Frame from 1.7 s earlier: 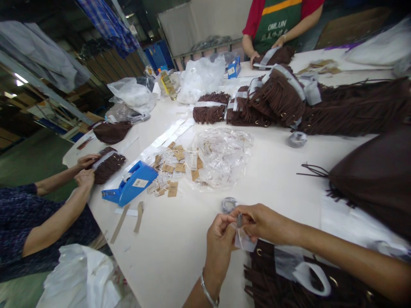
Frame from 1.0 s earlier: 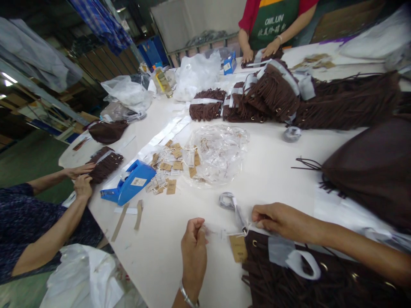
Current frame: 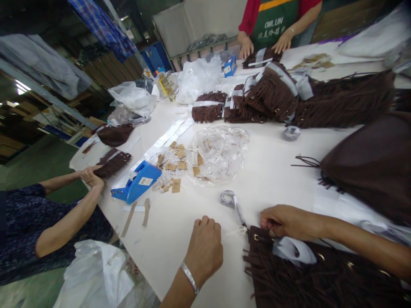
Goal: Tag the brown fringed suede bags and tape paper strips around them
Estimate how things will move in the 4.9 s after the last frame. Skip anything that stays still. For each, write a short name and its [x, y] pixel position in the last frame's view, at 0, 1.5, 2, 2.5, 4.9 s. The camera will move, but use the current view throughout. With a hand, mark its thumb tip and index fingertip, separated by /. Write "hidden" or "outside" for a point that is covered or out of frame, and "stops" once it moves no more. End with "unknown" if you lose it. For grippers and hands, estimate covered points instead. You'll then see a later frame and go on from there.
brown fringed suede bag: [311, 275] [341, 281] [372, 293] [366, 289] outside
small coiled strap in white wrapping: [228, 198] [268, 206] [270, 206] [258, 198] hidden
left hand: [214, 240]/[218, 237] [261, 247]/[267, 250] [286, 230]/[289, 238] [291, 223]/[300, 215] unknown
right hand: [277, 232]/[268, 234] [272, 206]/[274, 207] [274, 207]/[281, 208] [266, 199]/[268, 196] [332, 261]/[322, 265]

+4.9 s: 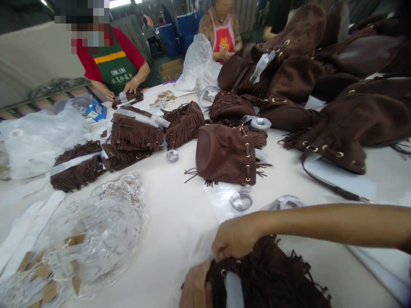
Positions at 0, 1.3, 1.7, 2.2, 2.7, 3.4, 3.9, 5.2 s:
brown fringed suede bag: [260, 278] [275, 300] [282, 299] [283, 298] outside outside outside outside
large coiled strap in white wrapping: [287, 204] [248, 218] [257, 260] hidden hidden hidden hidden hidden
right hand: [229, 258]/[228, 269] [259, 213]/[251, 201] [251, 258]/[240, 262] [257, 261]/[247, 268] [253, 252]/[241, 245] outside outside/[264, 303] unknown

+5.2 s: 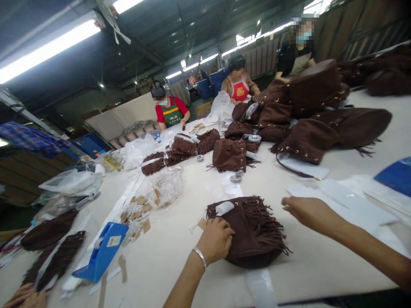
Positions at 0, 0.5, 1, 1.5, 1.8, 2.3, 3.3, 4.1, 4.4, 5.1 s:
left hand: [234, 235]/[237, 233] [197, 242]/[205, 242] [227, 250]/[238, 234] [245, 249]/[250, 228] [254, 253]/[262, 240] [248, 251]/[253, 233] [263, 250]/[258, 228] [274, 255]/[279, 232] [278, 255]/[281, 232] [243, 237]/[233, 216]

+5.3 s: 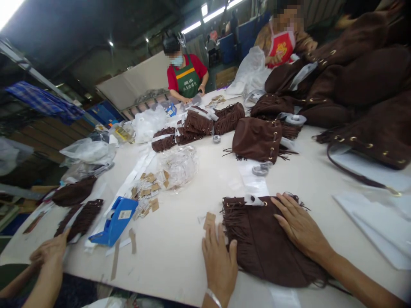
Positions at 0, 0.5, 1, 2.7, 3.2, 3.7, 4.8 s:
brown fringed suede bag: [270, 238] [272, 239] [271, 238] [278, 238] [274, 233] [271, 232] [270, 229]
white rectangular insert card: hidden hidden hidden outside [295, 297] [276, 271] [302, 275]
left hand: [230, 243]/[224, 224] [260, 227]/[246, 204] [254, 226]/[244, 206] [277, 278]/[279, 250] [249, 256]/[273, 242] [237, 254]/[270, 245] [273, 272]/[285, 254]
right hand: [278, 217]/[273, 199] [278, 217]/[273, 200] [280, 215]/[274, 198] outside [305, 295]/[306, 297] [286, 272]/[293, 279] [300, 293]/[299, 297]

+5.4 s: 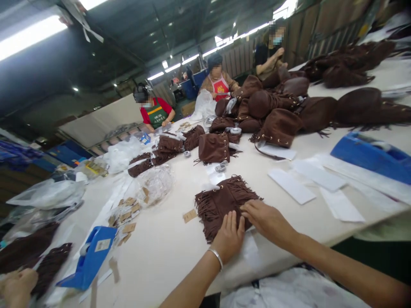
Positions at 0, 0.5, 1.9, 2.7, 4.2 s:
left hand: [240, 233]/[243, 219] [241, 235]/[242, 220] [229, 219]/[228, 203] [231, 218]/[230, 207] [231, 218]/[230, 207]
right hand: [245, 218]/[241, 215] [230, 199]/[224, 189] [231, 202]/[219, 194] [261, 270]/[253, 261] [259, 255]/[264, 259]

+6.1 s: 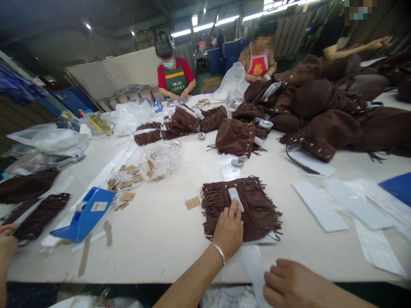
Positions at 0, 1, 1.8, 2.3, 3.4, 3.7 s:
long translucent white paper strip: [254, 269] [245, 228] stops
right hand: [272, 280]/[274, 292] [239, 202]/[241, 205] [219, 174]/[220, 171] [214, 172]/[215, 170] [227, 161]/[228, 150] [223, 158]/[225, 143]

